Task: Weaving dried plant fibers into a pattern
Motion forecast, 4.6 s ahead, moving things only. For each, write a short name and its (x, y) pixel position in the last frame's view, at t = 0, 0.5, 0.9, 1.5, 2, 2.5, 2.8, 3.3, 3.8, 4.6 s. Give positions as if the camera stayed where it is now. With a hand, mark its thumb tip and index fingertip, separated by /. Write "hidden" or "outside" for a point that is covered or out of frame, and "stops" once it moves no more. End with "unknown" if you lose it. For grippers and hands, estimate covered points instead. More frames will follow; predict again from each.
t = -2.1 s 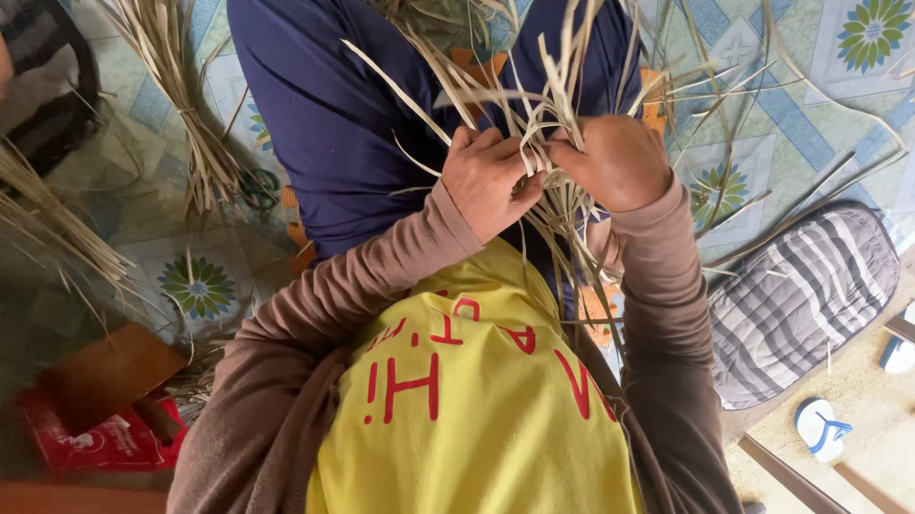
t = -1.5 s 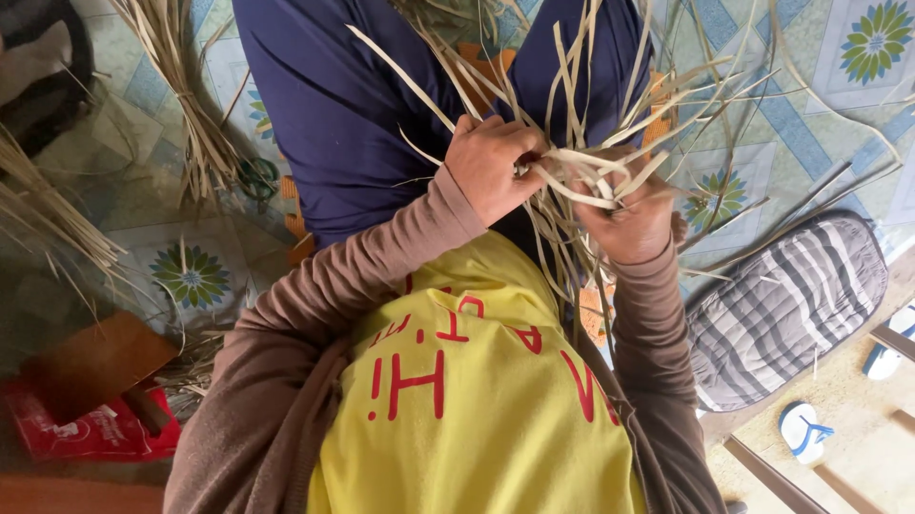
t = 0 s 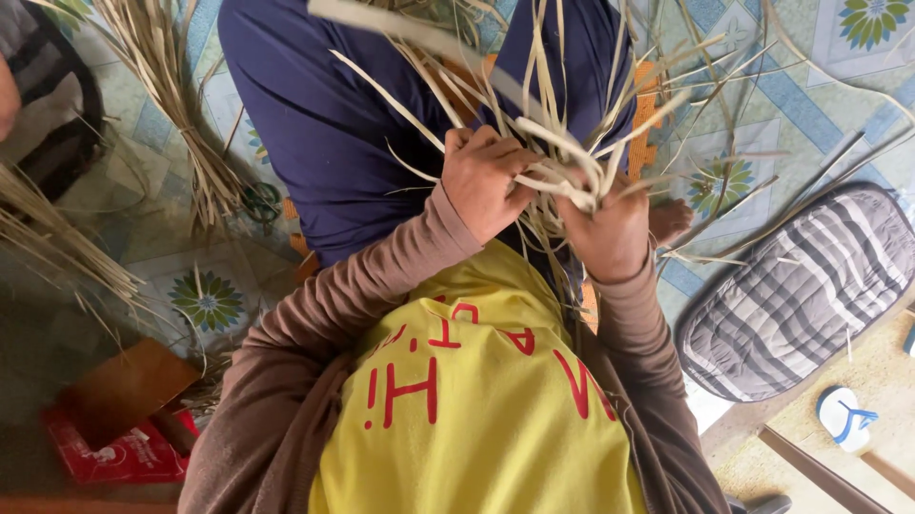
woven piece of dried leaf strips: (560, 171) (554, 157) (549, 152) (548, 191) (557, 168) (554, 163) (555, 168) (551, 158) (549, 154) (554, 179)
left hand: (540, 166)/(535, 170) (540, 161)/(530, 173) (539, 162)/(525, 173) (530, 174)/(514, 175) (548, 156)/(534, 169) (546, 152)/(532, 166) (539, 164)/(528, 172) (543, 158)/(530, 164) stops
right hand: (560, 180)/(564, 182) (563, 145)/(577, 151) (555, 142)/(565, 154) (549, 183)/(561, 188) (585, 194)/(603, 182) (545, 188)/(557, 186) (563, 182)/(559, 193) (564, 148)/(592, 141) (553, 148)/(581, 167) (556, 188)/(562, 184)

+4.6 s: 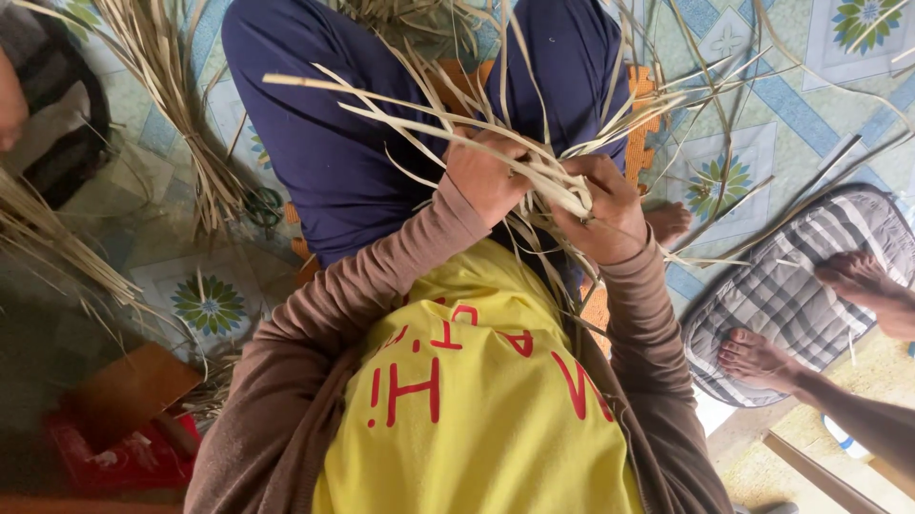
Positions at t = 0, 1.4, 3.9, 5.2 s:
woven piece of dried leaf strips: (552, 178) (551, 162) (528, 178) (508, 182)
left hand: (536, 165)/(528, 164) (544, 162)/(528, 175) (523, 181)/(521, 167) (358, 92)/(315, 83)
right hand: (554, 187)/(559, 183) (549, 174)/(563, 212) (543, 174)/(564, 154) (512, 214)/(554, 154)

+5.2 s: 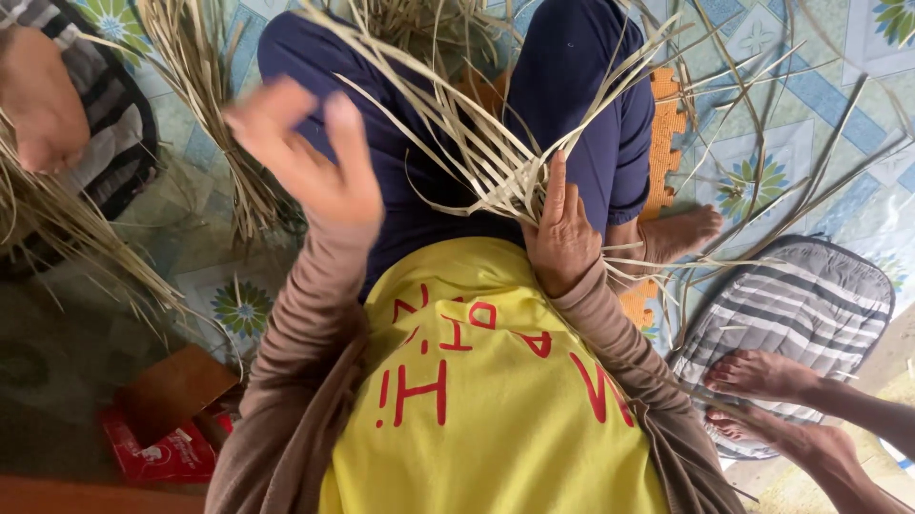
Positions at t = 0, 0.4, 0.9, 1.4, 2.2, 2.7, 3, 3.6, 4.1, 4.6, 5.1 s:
woven piece of dried leaf strips: (518, 186) (525, 189) (527, 190) (512, 187) (491, 207) (484, 203) (485, 198) (498, 183) (527, 156) (517, 158) (518, 168)
left hand: (359, 110)/(318, 104) (528, 168)/(541, 153) (520, 168)/(504, 175) (482, 191)/(461, 206) (491, 164)/(503, 167) (463, 136)/(485, 138) (458, 131)/(480, 138) (420, 18)/(435, 29) unknown
right hand: (523, 217)/(563, 156) (524, 222)/(558, 160) (522, 222)/(560, 162) (520, 231)/(561, 173) (546, 225)/(526, 184) (531, 219)/(523, 191) (535, 222)/(529, 190) (522, 217)/(521, 216) (541, 188)/(508, 196) (533, 191)/(507, 204) (515, 205)/(496, 216)

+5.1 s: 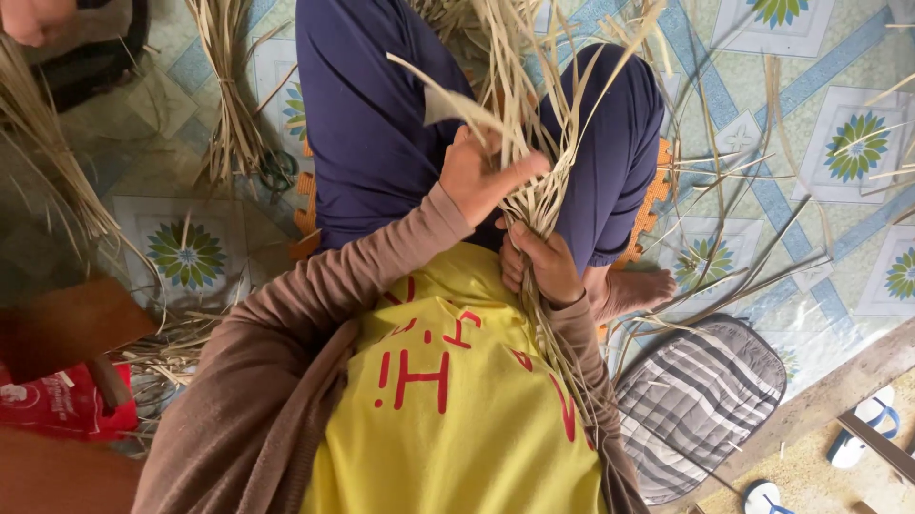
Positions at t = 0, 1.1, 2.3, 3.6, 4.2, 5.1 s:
woven piece of dried leaf strips: (540, 188) (546, 195) (552, 201) (592, 225) (593, 221) (626, 240)
left hand: (548, 161)/(519, 172) (523, 191)/(553, 151) (503, 193)/(506, 186) (521, 221)/(519, 212) (514, 216)/(512, 213) (486, 252)/(482, 240)
right hand: (520, 223)/(499, 227) (529, 213)/(529, 266) (570, 271)/(586, 255) (623, 301)/(629, 298) (519, 260)/(612, 189) (694, 266)/(695, 259)

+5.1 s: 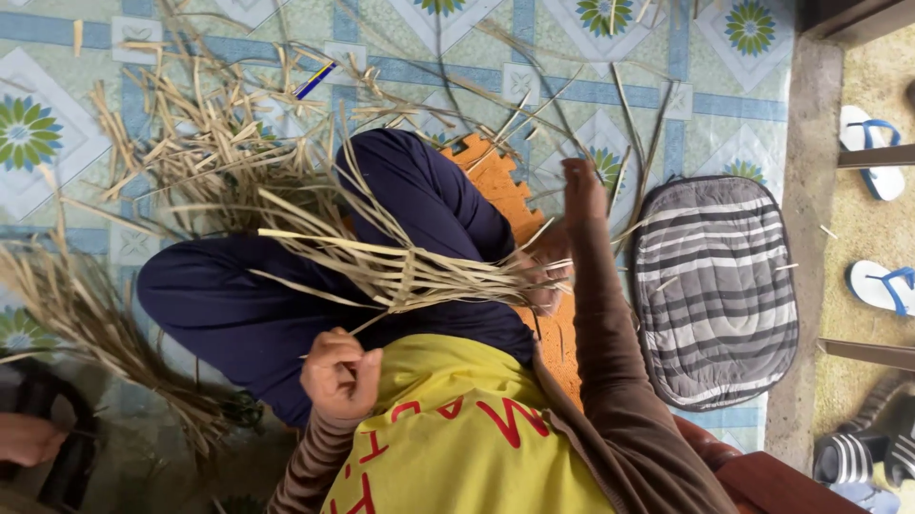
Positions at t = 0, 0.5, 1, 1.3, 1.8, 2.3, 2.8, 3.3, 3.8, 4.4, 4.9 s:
woven piece of dried leaf strips: (405, 274) (405, 284) (405, 284) (405, 284) (405, 284) (371, 271) (367, 263) (364, 264) (365, 262) (335, 278) (259, 328)
left hand: (374, 349)/(355, 351) (494, 455)/(514, 428) (539, 421)/(548, 415) (543, 445)/(557, 448) (451, 502)/(472, 501) (402, 343)/(399, 341) (364, 264)/(368, 259) (380, 249)/(365, 258) (376, 251)/(370, 246) (376, 264)/(371, 265) (338, 260)/(339, 251)
right hand: (568, 171)/(565, 165) (556, 90)/(567, 57) unknown

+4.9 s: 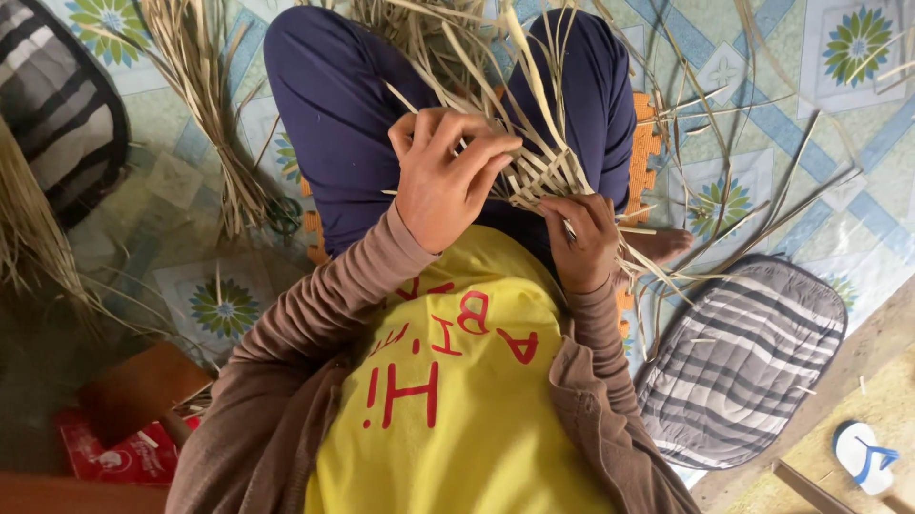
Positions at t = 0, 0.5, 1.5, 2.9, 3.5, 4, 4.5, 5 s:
woven piece of dried leaf strips: (543, 174) (536, 173) (530, 177) (501, 182) (513, 177) (512, 175) (500, 173) (501, 174)
left hand: (515, 143)/(523, 135) (529, 159)/(507, 156) (507, 188)/(502, 189) (523, 175)/(525, 179) (519, 175)/(525, 173) (524, 182)/(529, 179) (519, 180)/(523, 177) (521, 179)/(530, 171)
right hand: (543, 202)/(542, 198) (526, 207)/(543, 192) (529, 195)/(543, 190) (535, 188)/(539, 184) (547, 201)/(558, 198) (532, 202)/(539, 203) (544, 173)/(545, 158) (548, 162)/(551, 156)

